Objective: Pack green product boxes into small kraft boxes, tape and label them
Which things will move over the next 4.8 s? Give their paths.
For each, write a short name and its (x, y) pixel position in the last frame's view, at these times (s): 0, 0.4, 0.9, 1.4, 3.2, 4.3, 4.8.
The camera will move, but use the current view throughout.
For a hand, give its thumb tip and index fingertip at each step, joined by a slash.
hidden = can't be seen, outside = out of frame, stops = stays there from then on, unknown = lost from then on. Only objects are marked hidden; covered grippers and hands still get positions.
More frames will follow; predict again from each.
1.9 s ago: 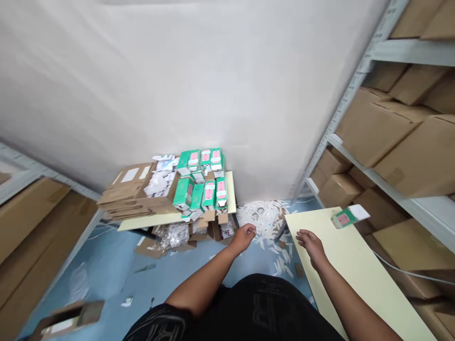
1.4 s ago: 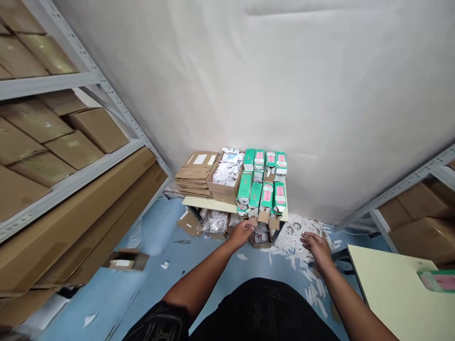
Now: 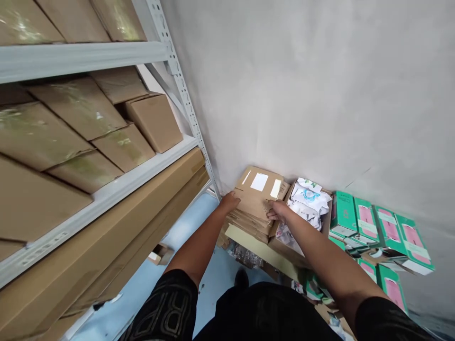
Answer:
small kraft cardboard box: (257, 190) (259, 190) (277, 192) (376, 273) hidden hidden hidden
left hand: (240, 201)/(238, 194) (240, 199)/(239, 196) (251, 190)/(250, 192) (354, 269)/(347, 251) unknown
right hand: (265, 202)/(269, 202) (270, 196)/(273, 198) (298, 210)/(295, 206) outside/(426, 328) unknown

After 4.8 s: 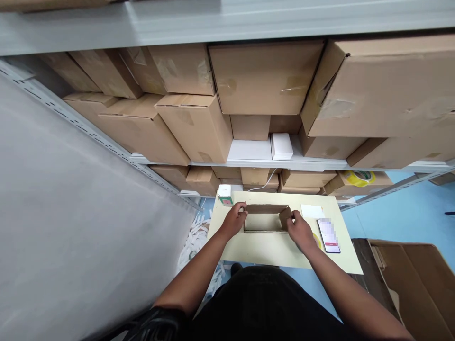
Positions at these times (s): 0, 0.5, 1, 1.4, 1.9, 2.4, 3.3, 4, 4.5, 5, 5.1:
orange and blue tape dispenser: (314, 240) (314, 240) (314, 240) (314, 240) (314, 240) (303, 234) (261, 210) stops
left hand: (246, 211)/(247, 206) (248, 214)/(246, 201) (250, 212)/(247, 203) (244, 204)/(248, 206) (244, 215)/(252, 211) (246, 215)/(253, 213) (244, 210)/(250, 212) (245, 214)/(245, 215) (231, 214)/(233, 215) (238, 215)/(240, 217) (240, 215)/(241, 214)
right hand: (288, 218)/(287, 216) (282, 217)/(288, 217) (287, 230)/(281, 217) (278, 221)/(287, 217) (291, 226)/(293, 227) (297, 237)/(303, 236) (261, 212)/(267, 207) (258, 214)/(262, 209) stops

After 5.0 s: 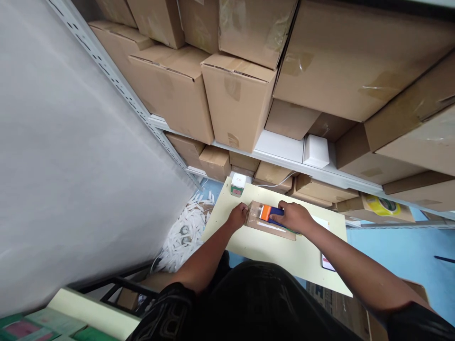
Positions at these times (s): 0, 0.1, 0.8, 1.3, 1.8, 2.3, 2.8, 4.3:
small kraft cardboard box: (271, 223) (272, 223) (278, 227) (286, 216) (297, 215) (297, 217) (291, 218) (284, 228)
orange and blue tape dispenser: (274, 214) (273, 215) (284, 217) (341, 233) (340, 227) (339, 227) (331, 226) (335, 239)
left hand: (245, 209)/(247, 211) (247, 209)/(248, 208) (264, 232)/(264, 202) (257, 235)/(261, 209) (287, 239)/(291, 219) (275, 214)/(283, 205) (278, 225)/(285, 210) (259, 234)/(274, 213)
right hand: (270, 216)/(279, 212) (269, 216)/(279, 212) (274, 216)/(283, 212) (324, 231)/(332, 229) (325, 228)/(331, 228) (325, 229)/(330, 228) (318, 227)/(323, 227) (323, 240)/(329, 240)

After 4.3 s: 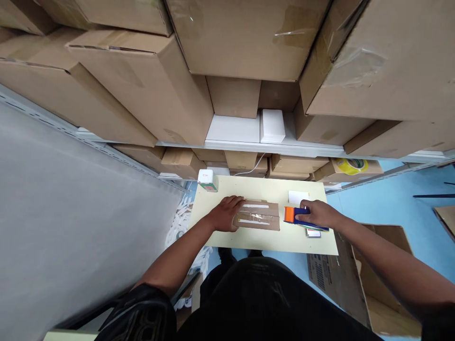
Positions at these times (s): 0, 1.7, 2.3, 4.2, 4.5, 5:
small kraft cardboard box: (257, 215) (251, 219) (248, 224) (246, 218) (246, 220) (247, 224)
orange and blue tape dispenser: (299, 216) (294, 217) (284, 210) (285, 214) stops
left hand: (236, 226)/(247, 202) (231, 236)/(237, 211) (229, 241)/(236, 215) (222, 221)/(222, 220) (218, 224)/(220, 221) (218, 227)/(220, 222)
right hand: (297, 216)/(304, 214) (273, 223)/(276, 218) (278, 213)/(281, 210) (267, 235)/(265, 228) (269, 240)/(266, 233) (276, 231)/(273, 225)

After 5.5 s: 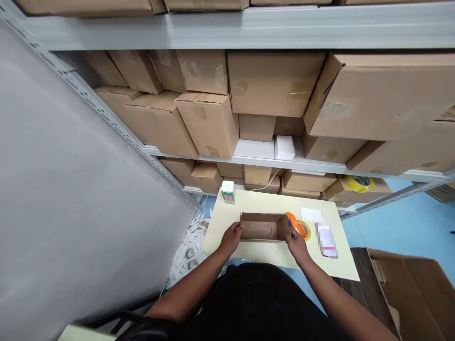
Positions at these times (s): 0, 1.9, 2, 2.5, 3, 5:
small kraft cardboard box: (264, 226) outside outside outside outside (232, 248)
small white packet: hidden hidden hidden outside hidden (218, 251)
right hand: (285, 232)/(283, 226) outside outside outside outside (259, 246)/(256, 239)

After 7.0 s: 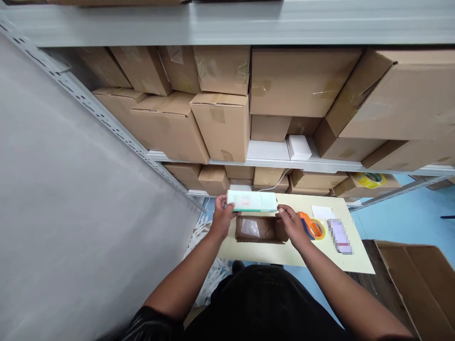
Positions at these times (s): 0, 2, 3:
small kraft cardboard box: (261, 229) (260, 227) outside
green and pink product box: (252, 201) (258, 226) outside
left hand: (233, 203)/(228, 198) (244, 239)/(235, 233) outside
right hand: (281, 210)/(278, 209) (280, 226)/(280, 226) (188, 340)/(200, 327)

